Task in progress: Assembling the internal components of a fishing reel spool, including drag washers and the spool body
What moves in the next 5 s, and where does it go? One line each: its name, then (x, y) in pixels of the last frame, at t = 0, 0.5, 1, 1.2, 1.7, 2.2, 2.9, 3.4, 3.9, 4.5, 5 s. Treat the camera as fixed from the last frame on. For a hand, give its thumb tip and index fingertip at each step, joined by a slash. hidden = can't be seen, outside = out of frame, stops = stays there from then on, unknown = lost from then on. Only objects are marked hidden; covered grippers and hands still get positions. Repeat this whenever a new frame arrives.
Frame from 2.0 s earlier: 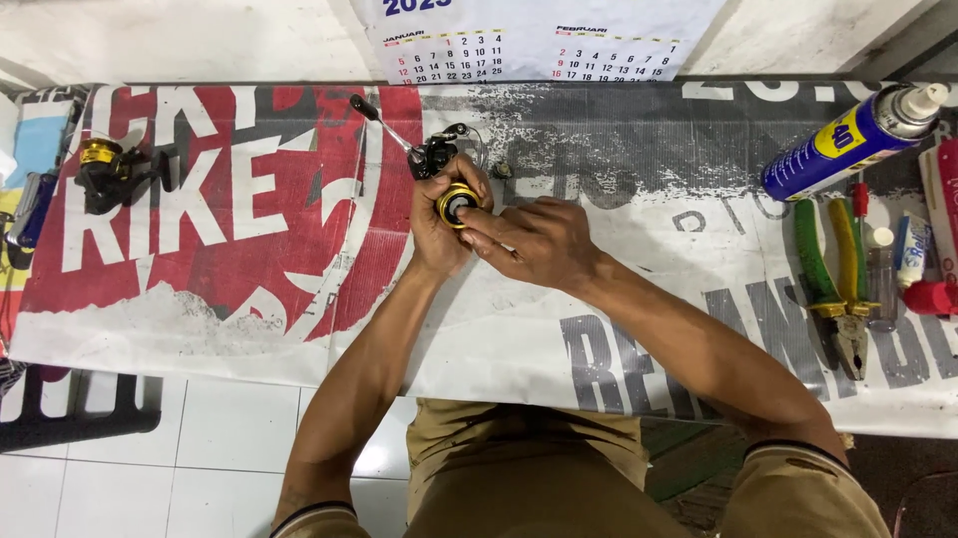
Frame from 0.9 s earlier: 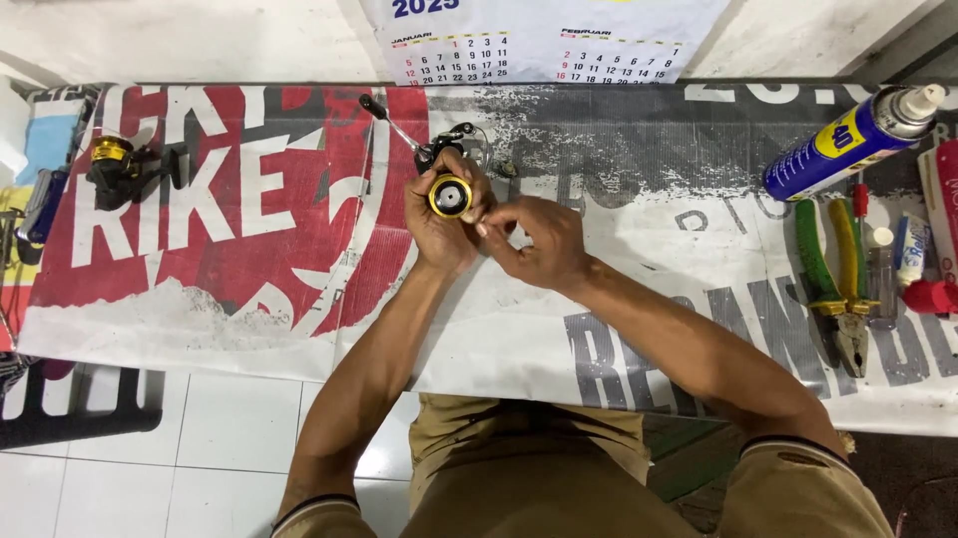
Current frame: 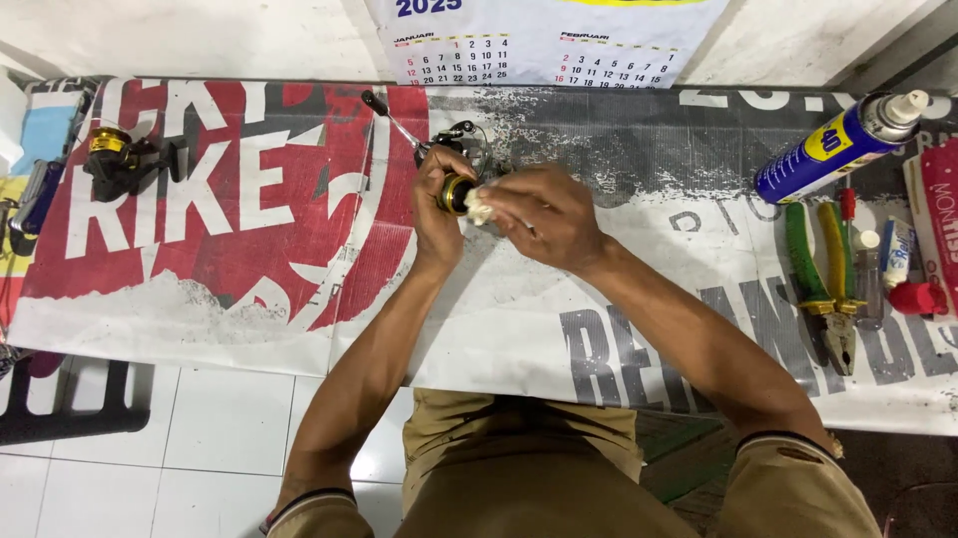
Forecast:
black and gold reel spool: (457, 194) (472, 205) (469, 199) (455, 188) (448, 203) (439, 206) (472, 205) (472, 202) (470, 197) stops
crumpled white tissue wad: (477, 206) (489, 201) (487, 198) (485, 187) hidden hidden hidden hidden hidden hidden hidden
left hand: (437, 169)/(464, 178) (460, 193)/(481, 187) (452, 180)/(478, 183) (438, 165)/(464, 173) (427, 173)/(456, 186) (421, 177)/(449, 194) (471, 172)/(494, 199) (470, 166)/(490, 195) (465, 159)/(487, 181) (462, 171)/(484, 187) (450, 171)/(480, 175)
right hand: (495, 206)/(483, 195) (489, 205)/(501, 210) (486, 201)/(495, 199) (495, 193)/(500, 191) (479, 210)/(465, 201) (470, 241)/(456, 229) (478, 215)/(479, 212) (481, 213)/(495, 219) (485, 220)/(487, 203) (486, 212)/(473, 209) (487, 205)/(480, 203)

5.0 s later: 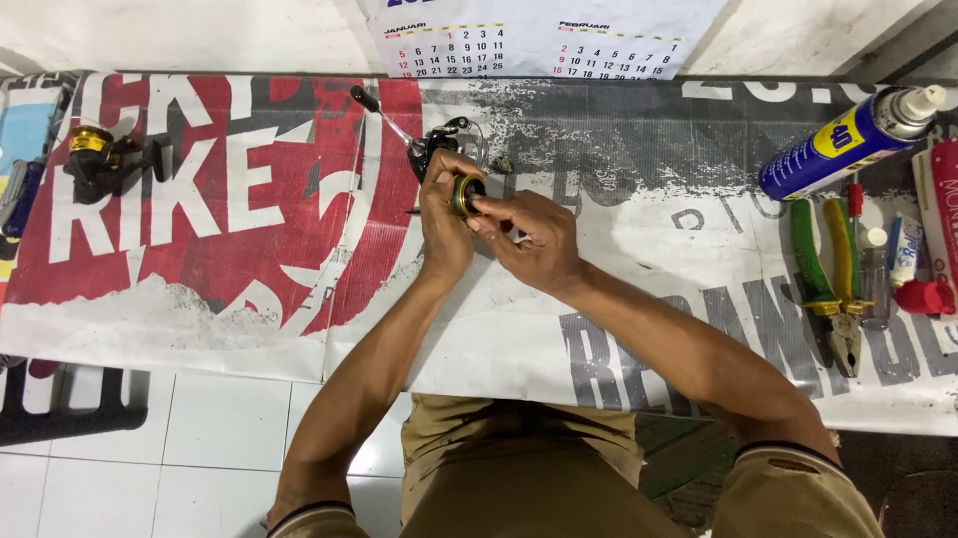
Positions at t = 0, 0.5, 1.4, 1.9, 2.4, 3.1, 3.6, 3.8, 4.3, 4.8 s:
left hand: (445, 174)/(476, 177) (478, 184)/(485, 175) (449, 193)/(471, 162) (448, 195)/(467, 165) (461, 195)/(477, 162) (460, 206)/(473, 169) (449, 194)/(465, 173) (446, 199)/(463, 175) (449, 201)/(467, 176) (457, 211)/(473, 176)
right hand: (483, 209)/(477, 208) (484, 206)/(505, 177) (494, 203)/(499, 181) (497, 202)/(498, 178) (490, 204)/(490, 178) (492, 201)/(489, 193) (484, 207)/(488, 191) stops

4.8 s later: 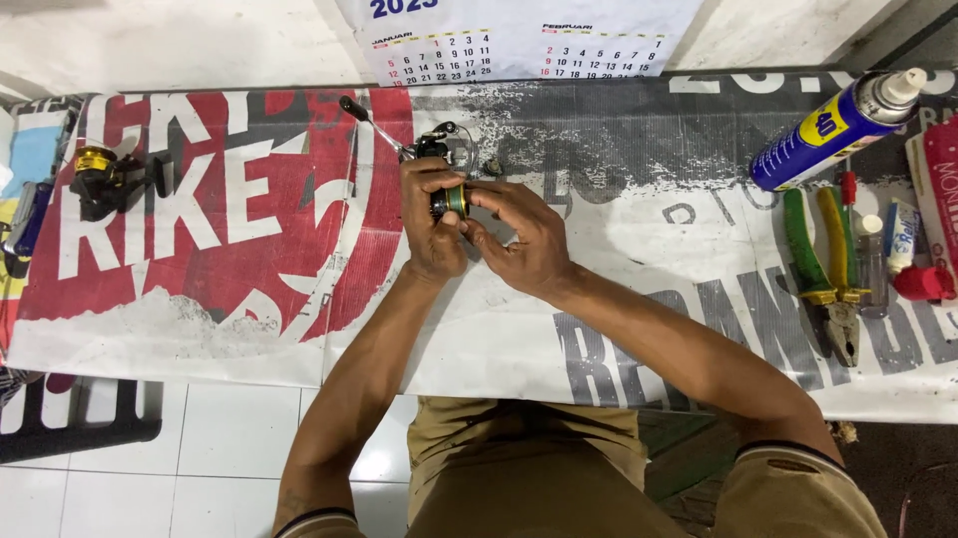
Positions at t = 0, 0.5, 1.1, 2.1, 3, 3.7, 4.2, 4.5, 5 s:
black and gold reel spool: (451, 202) (442, 198) (446, 205) (444, 197) (448, 199) (467, 192) stops
left hand: (443, 213)/(459, 178) (416, 191)/(440, 174) (430, 195)/(459, 190) (421, 172)/(447, 181) (437, 170)/(465, 187) (449, 161)/(477, 177) (447, 163)/(487, 173) (449, 159)/(488, 178) (432, 157)/(489, 170)
right hand: (467, 222)/(469, 193) (460, 222)/(468, 187) (459, 223)/(460, 206) (457, 232)/(445, 212) (476, 218)/(470, 196) (484, 217)/(467, 193) (483, 210)/(474, 186) (479, 208)/(481, 180) (461, 231)/(460, 201)

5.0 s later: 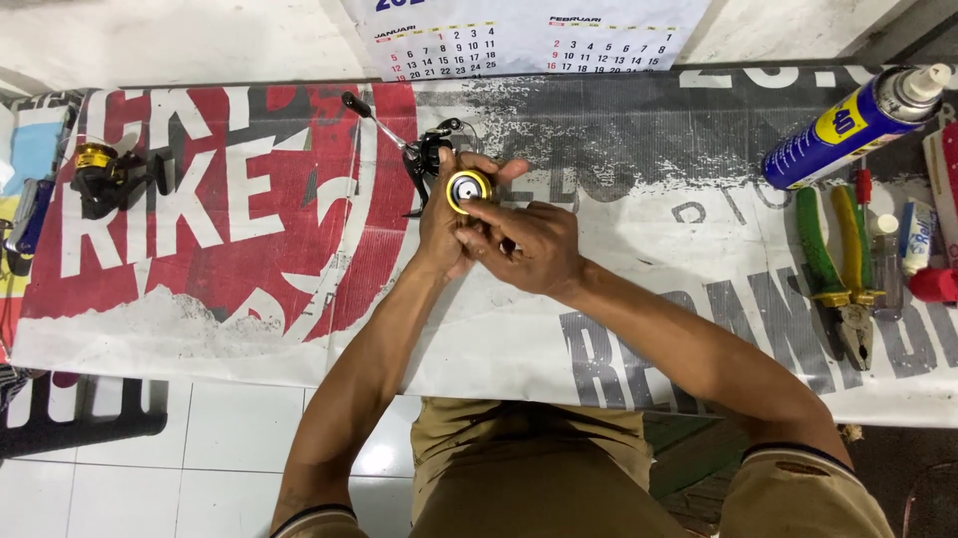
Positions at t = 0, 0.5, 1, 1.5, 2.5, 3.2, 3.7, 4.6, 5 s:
black and gold reel spool: (467, 190) (453, 188) (456, 193) (449, 188) (453, 188) (459, 197) (446, 189) stops
left hand: (435, 154)/(493, 166) (407, 156)/(455, 169) (419, 163)/(461, 177) (411, 150)/(454, 168) (415, 149)/(461, 167) (425, 154)/(469, 180) (409, 150)/(453, 171) stops
right hand: (465, 229)/(464, 199) (457, 238)/(453, 194) (459, 234)/(455, 203) (463, 233)/(447, 199) (451, 238)/(442, 193) (470, 223)/(458, 202) (465, 237)/(446, 201) stops

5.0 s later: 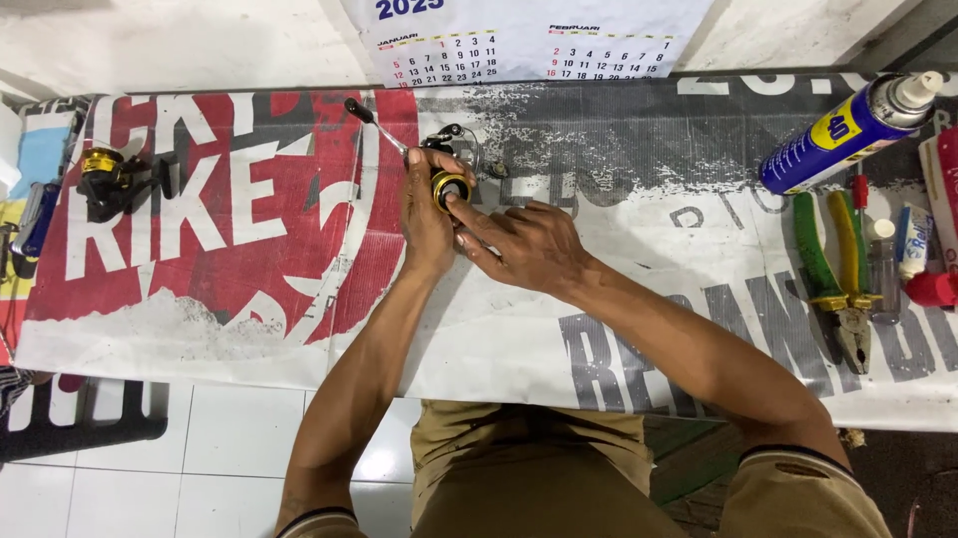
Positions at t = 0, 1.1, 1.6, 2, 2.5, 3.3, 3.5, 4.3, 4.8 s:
black and gold reel spool: (451, 190) (475, 199) (513, 183) (516, 178) (492, 192) (473, 199) (479, 201) (469, 197) (435, 210)
crumpled white tissue wad: hidden hidden hidden hidden (461, 217) (544, 135) (494, 207) (514, 164) (527, 138)
left hand: (413, 156)/(461, 173) (437, 170)/(489, 169) (495, 196)/(476, 167) (509, 204)/(483, 172) (521, 209)/(491, 164) (521, 208)/(471, 177) (517, 226)/(477, 182) (473, 221)/(479, 175) (411, 178)/(451, 190)
right hand: (473, 236)/(452, 199) (474, 217)/(478, 157) (539, 155)/(505, 186) (547, 150)/(514, 184) (530, 163)/(501, 210) (552, 138)/(556, 117) (514, 209)/(505, 200) (490, 193)/(493, 181) (539, 141)/(522, 114)

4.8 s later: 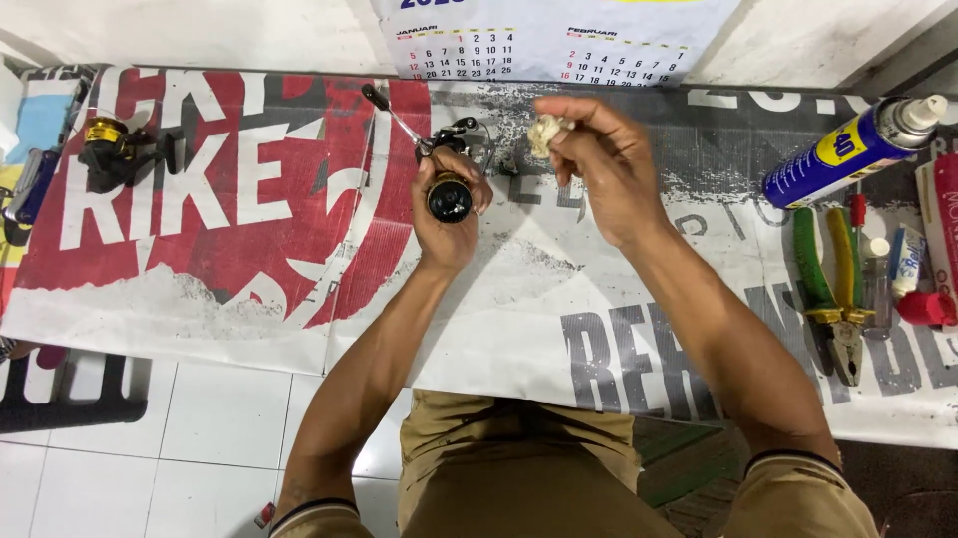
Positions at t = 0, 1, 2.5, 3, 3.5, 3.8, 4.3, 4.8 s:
black and gold reel spool: (449, 199) (453, 206) (475, 220) stops
left hand: (428, 166)/(466, 180) (442, 168)/(467, 205) (490, 185)/(502, 196) (494, 190)/(507, 190) (487, 177)/(498, 199) (491, 190)/(501, 180) (492, 197)/(496, 183) (497, 200)/(497, 179)
right hand: (557, 138)/(542, 110) (479, 237)/(484, 223) (476, 234)/(471, 224) stops

